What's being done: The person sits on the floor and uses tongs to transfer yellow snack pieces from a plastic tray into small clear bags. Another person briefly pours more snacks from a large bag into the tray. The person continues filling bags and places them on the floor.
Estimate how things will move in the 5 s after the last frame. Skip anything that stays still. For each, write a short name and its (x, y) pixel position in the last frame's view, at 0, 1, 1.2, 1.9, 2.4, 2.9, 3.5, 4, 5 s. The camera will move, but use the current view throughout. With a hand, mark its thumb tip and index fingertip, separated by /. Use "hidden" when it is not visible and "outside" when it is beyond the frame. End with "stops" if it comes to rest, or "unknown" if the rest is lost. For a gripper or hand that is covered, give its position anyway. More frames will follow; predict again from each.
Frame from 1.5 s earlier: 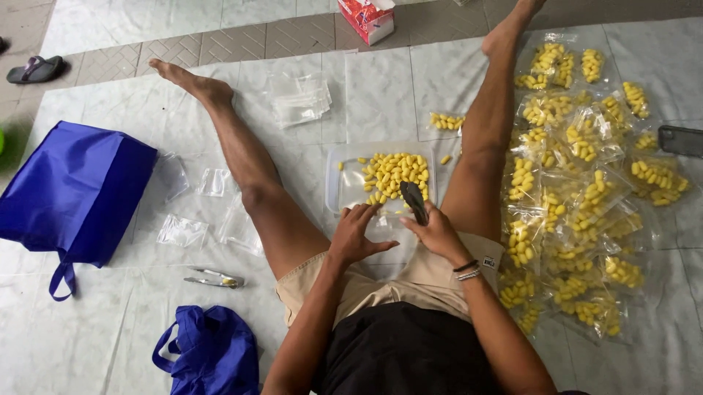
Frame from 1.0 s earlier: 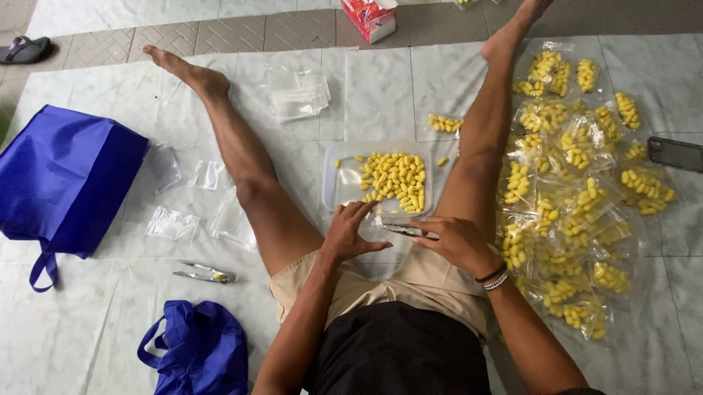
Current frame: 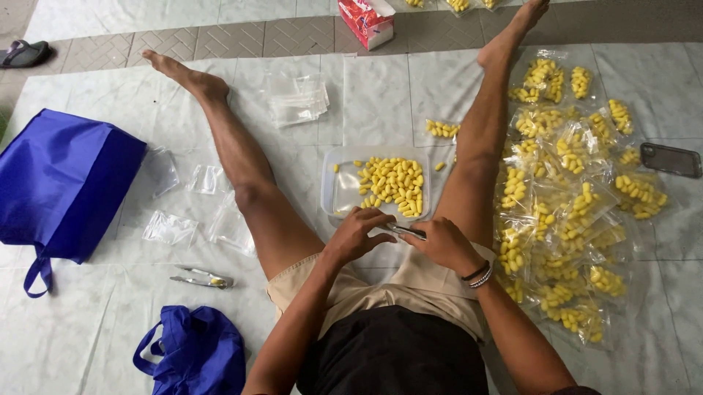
metal tongs: (408, 232) (395, 238) (393, 240) (392, 232) (411, 194) (392, 188) (386, 194) (398, 194) (384, 193)
small clear plastic bag: (382, 230) (378, 236) (381, 236) (375, 231) (339, 207) (350, 209) stops
left hand: (395, 239)/(396, 218) (387, 249)/(389, 216) (389, 254)/(390, 218) (385, 246)/(383, 215) (355, 204)/(329, 184) (369, 212)/(343, 184) (368, 211)/(341, 182) (364, 207)/(340, 184) (363, 206)/(339, 186)
right hand: (400, 236)/(409, 235) (400, 244)/(401, 237) (400, 247)/(399, 240) (397, 244)/(403, 235) (408, 198)/(421, 197) (392, 195)/(403, 198) (389, 205)/(395, 198) (398, 203)/(410, 203) (383, 200)/(399, 197)

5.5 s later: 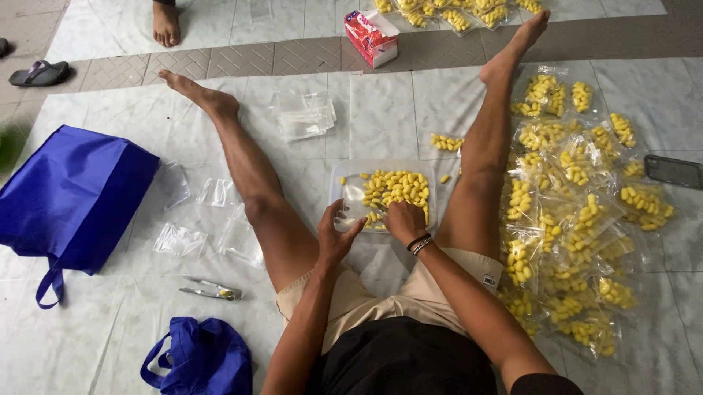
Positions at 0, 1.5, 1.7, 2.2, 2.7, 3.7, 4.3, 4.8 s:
metal tongs: (380, 210) (391, 218) (392, 216) (378, 206) (390, 217) (396, 200) (390, 211) (381, 217)
right hand: (384, 219)/(394, 220) (396, 226)/(407, 220) (397, 222)/(409, 218) (381, 215)/(387, 205) (396, 223)/(409, 227) (396, 207)/(401, 203) (394, 221)/(404, 215) (383, 224)/(397, 219)

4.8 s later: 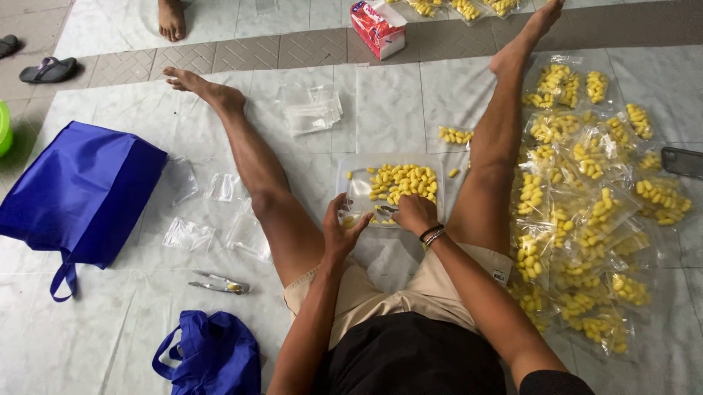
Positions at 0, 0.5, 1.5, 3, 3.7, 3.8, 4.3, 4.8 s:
metal tongs: (387, 211) (396, 188) (383, 213) (440, 195) (418, 199) (414, 197) (381, 208) (423, 181)
right hand: (389, 218)/(403, 213) (397, 196)/(405, 190) (381, 221)/(395, 213) (431, 205)/(443, 201) (412, 204)/(424, 205) (410, 205)/(423, 206) (391, 217)/(394, 206) (423, 189)/(438, 189)

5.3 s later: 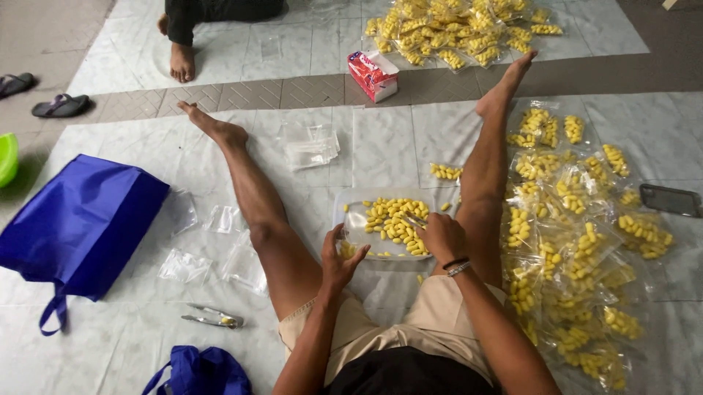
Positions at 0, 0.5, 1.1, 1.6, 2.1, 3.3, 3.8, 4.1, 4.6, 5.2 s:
metal tongs: (416, 223) (393, 224) (409, 238) (404, 234) (385, 235) (381, 227) (398, 236) (389, 241) (393, 237) (385, 222)
right hand: (412, 229)/(428, 229) (394, 233)/(404, 224) (404, 245)/(416, 247) (407, 243)/(415, 241) (389, 245)/(395, 233) (389, 236)/(392, 225) (399, 244)/(412, 236) (389, 249)/(404, 246) (397, 245)/(409, 244) (388, 231)/(395, 224)

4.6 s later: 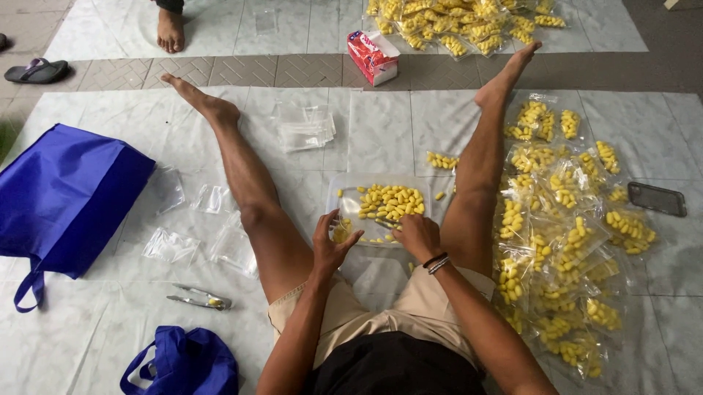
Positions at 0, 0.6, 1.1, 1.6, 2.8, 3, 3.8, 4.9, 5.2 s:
metal tongs: (388, 224) (382, 208) (399, 225) (397, 227) (382, 219) (378, 221) (366, 227) (420, 216) (386, 223)
small clear plastic bag: (342, 232) (341, 231) (343, 232) (343, 232) (343, 231) (343, 232) (344, 235) (353, 249) (355, 258)
left hand: (362, 233)/(337, 210) (360, 233)/(335, 209) (362, 234)/(337, 210) (362, 233)/(337, 211) (362, 235)/(337, 210) (362, 235)/(337, 210) (363, 237)/(343, 211) (356, 231)/(345, 230) (363, 244)/(346, 242)
right hand: (391, 231)/(403, 231) (385, 217)/(392, 210) (400, 238)/(410, 234) (402, 236)/(413, 233) (383, 227)/(394, 223) (382, 228)/(393, 228) (373, 234)/(374, 226) (409, 226)/(415, 224) (368, 241)/(372, 232)

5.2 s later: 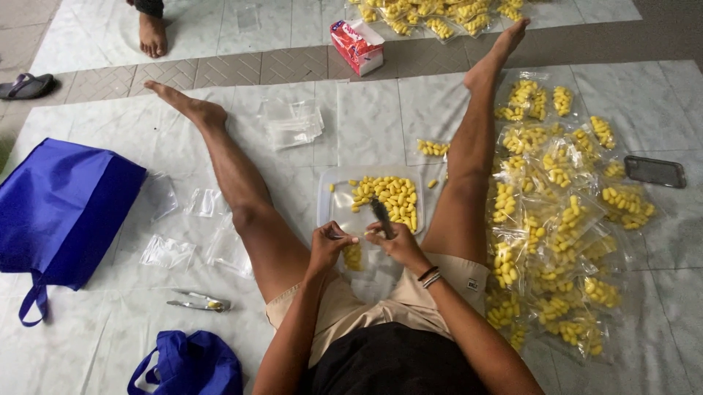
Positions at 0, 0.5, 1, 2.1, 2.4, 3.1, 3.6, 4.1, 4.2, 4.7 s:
metal tongs: (381, 216) (389, 220) (378, 228) (381, 230) (455, 170) (444, 165) (441, 167) (421, 175) (420, 177) (408, 200)
small clear plastic bag: (353, 253) (368, 262) (369, 263) (357, 247) (433, 180) hidden hidden hidden hidden hidden
small clear plastic bag: (227, 250) (227, 250) (227, 250) (227, 250) (227, 250) (228, 255) (257, 216) (340, 216) (350, 211) (359, 219)
left hand: (360, 239)/(343, 238) (372, 238)/(364, 239) (367, 243)/(365, 243) (317, 233)/(312, 224) (245, 259)/(218, 252) (240, 271)/(236, 273) (274, 223)/(271, 217) (324, 218)/(322, 212) (328, 217)/(326, 210) (333, 217)/(331, 210)
right hand: (364, 235)/(367, 226) (372, 232)/(373, 233) (371, 238)/(376, 240) (369, 246)/(369, 247) (441, 184)/(440, 193) (445, 181)/(449, 184) (443, 182)/(447, 185) (428, 185)/(431, 188) (407, 189)/(405, 191) (385, 210)/(383, 208)

